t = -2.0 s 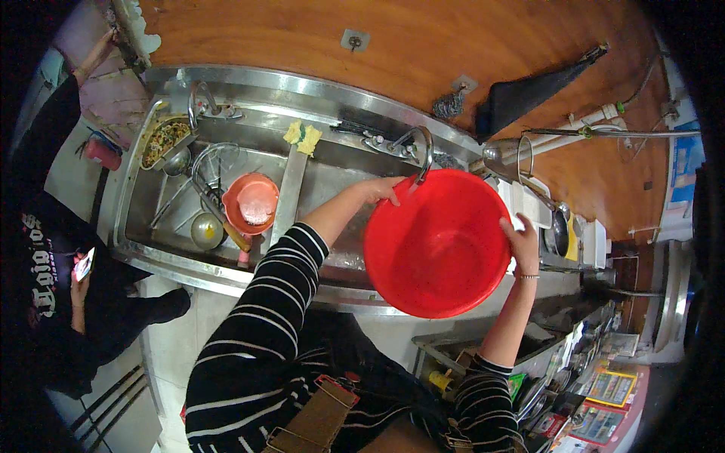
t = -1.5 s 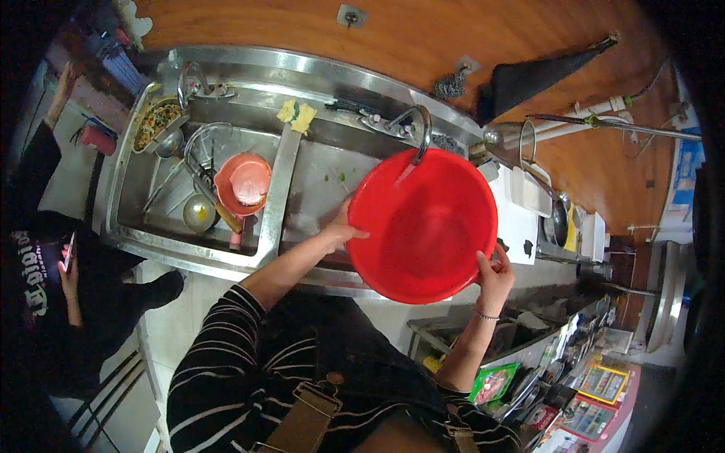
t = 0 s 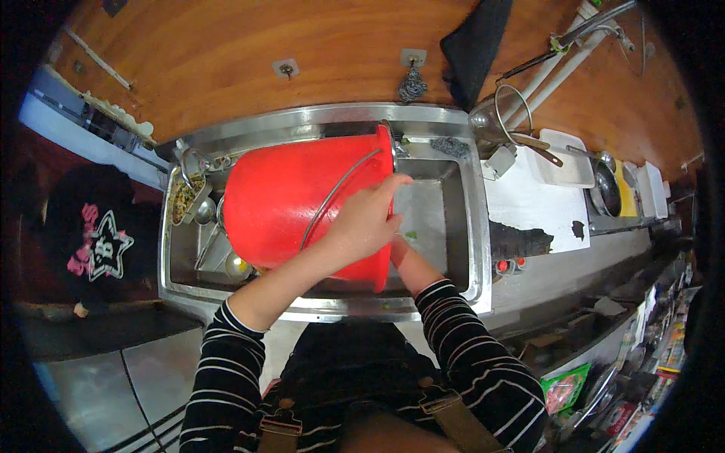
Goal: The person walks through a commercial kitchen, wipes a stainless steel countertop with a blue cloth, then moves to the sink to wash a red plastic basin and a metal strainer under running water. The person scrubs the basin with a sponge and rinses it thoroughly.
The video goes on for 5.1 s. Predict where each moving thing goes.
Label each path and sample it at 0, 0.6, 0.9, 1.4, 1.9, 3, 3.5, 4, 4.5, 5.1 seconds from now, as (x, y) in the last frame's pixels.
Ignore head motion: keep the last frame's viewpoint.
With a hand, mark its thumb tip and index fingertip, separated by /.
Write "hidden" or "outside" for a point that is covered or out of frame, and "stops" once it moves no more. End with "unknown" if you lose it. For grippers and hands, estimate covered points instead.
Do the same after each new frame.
red plastic bucket: (312, 206) (313, 215) (333, 210) (393, 219) (444, 231) (450, 257) (510, 352) (466, 384) (439, 380) (459, 383)
left hand: (397, 216)/(405, 182) (409, 218)/(413, 184) (379, 183)/(357, 135) (327, 198)/(331, 168) (407, 180)/(409, 177) (355, 263)/(358, 256) (431, 266)/(442, 240) (475, 363)/(491, 347) (471, 301)/(472, 300) (295, 237)/(299, 234)
right hand: (373, 206)/(357, 209) (370, 215)/(351, 213) (395, 209)/(376, 210) (451, 236)/(454, 229) (465, 266)/(470, 278) (351, 275)/(357, 272) (452, 398)/(459, 404) (434, 410)/(437, 410) (415, 385)/(415, 384) (450, 363)/(449, 362)

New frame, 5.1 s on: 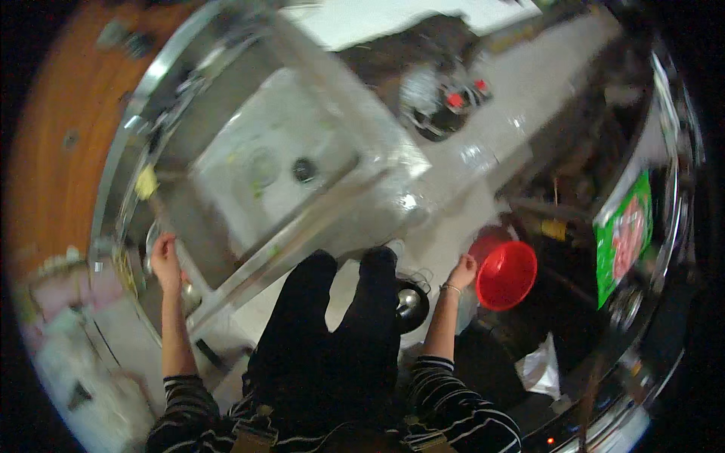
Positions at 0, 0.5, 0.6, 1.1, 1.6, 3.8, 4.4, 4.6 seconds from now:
wire skimmer strainer with steel handle: (170, 247) (170, 247) (170, 247) (172, 247) (157, 264) (226, 160) (221, 161) (221, 168)
left hand: (170, 243)/(172, 237) (205, 268)/(213, 274) (211, 260)/(214, 266) (185, 279)/(175, 281) (170, 307)/(170, 306) (233, 125)/(238, 115) (249, 143)/(254, 124) (247, 130)/(251, 116)
right hand: (464, 254)/(463, 254) (189, 291)/(190, 286) (185, 302)/(186, 297) (195, 290)/(197, 287) (208, 277)/(208, 275) (272, 238)/(284, 221) (288, 233)/(287, 208) (296, 230)/(292, 206)

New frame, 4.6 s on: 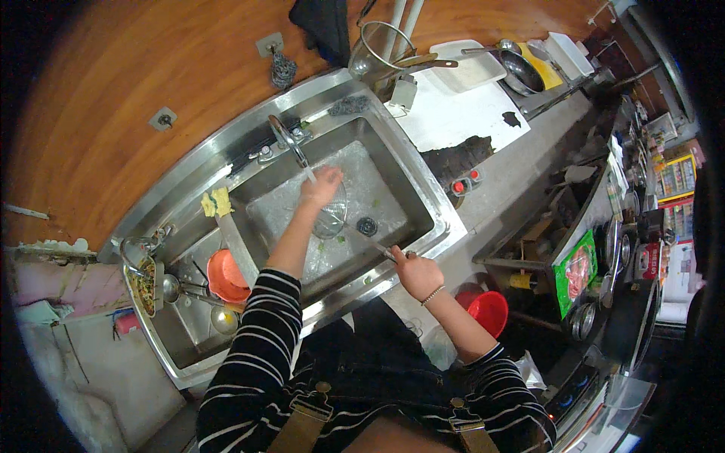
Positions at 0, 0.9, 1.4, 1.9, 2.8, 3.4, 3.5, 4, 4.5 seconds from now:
wire skimmer strainer with steel handle: (330, 213) (332, 199) (332, 210) (246, 208) (208, 260) (225, 244) (223, 240) (303, 183) (348, 172)
left hand: (349, 189)/(349, 178) (306, 181)/(298, 178) (292, 178)/(297, 186) (202, 205)/(210, 207) (156, 256)/(162, 259) (213, 282)/(196, 255) (209, 276)/(193, 250) (279, 208)/(283, 208) (303, 209)/(302, 208)
right hand: (402, 264)/(397, 249) (378, 269)/(381, 256) (419, 244)/(418, 233) (331, 180)/(334, 176) (309, 217)/(311, 204) (307, 187)/(310, 180) (324, 189)/(328, 181) (421, 190)/(427, 188) (459, 197)/(462, 199)

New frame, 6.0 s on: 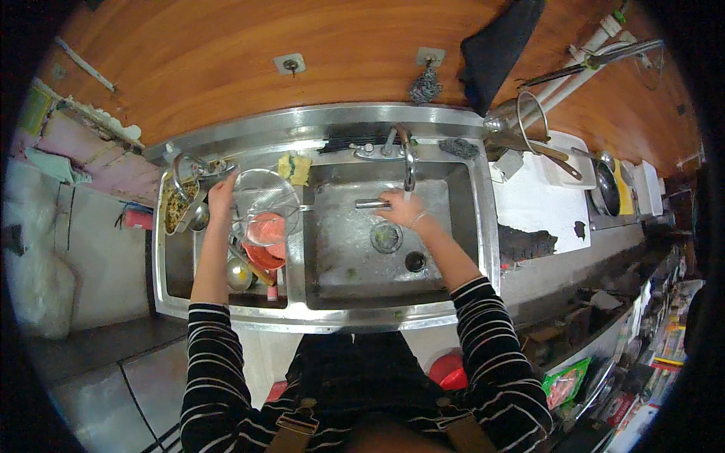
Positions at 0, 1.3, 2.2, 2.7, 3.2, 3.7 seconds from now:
wire skimmer strainer with steel handle: (270, 207) (427, 239) (477, 403) (453, 384) (464, 388) hidden
left hand: (234, 173)/(236, 186) (394, 185)/(395, 193) (332, 217)/(334, 218) (310, 250)/(311, 248) (250, 297)/(252, 292) (306, 197)/(291, 181)
right hand: (379, 214)/(390, 206) (431, 349)/(435, 347) (426, 418)/(419, 419) (440, 388)/(441, 389) (439, 369)/(448, 364) (414, 306)/(416, 301)

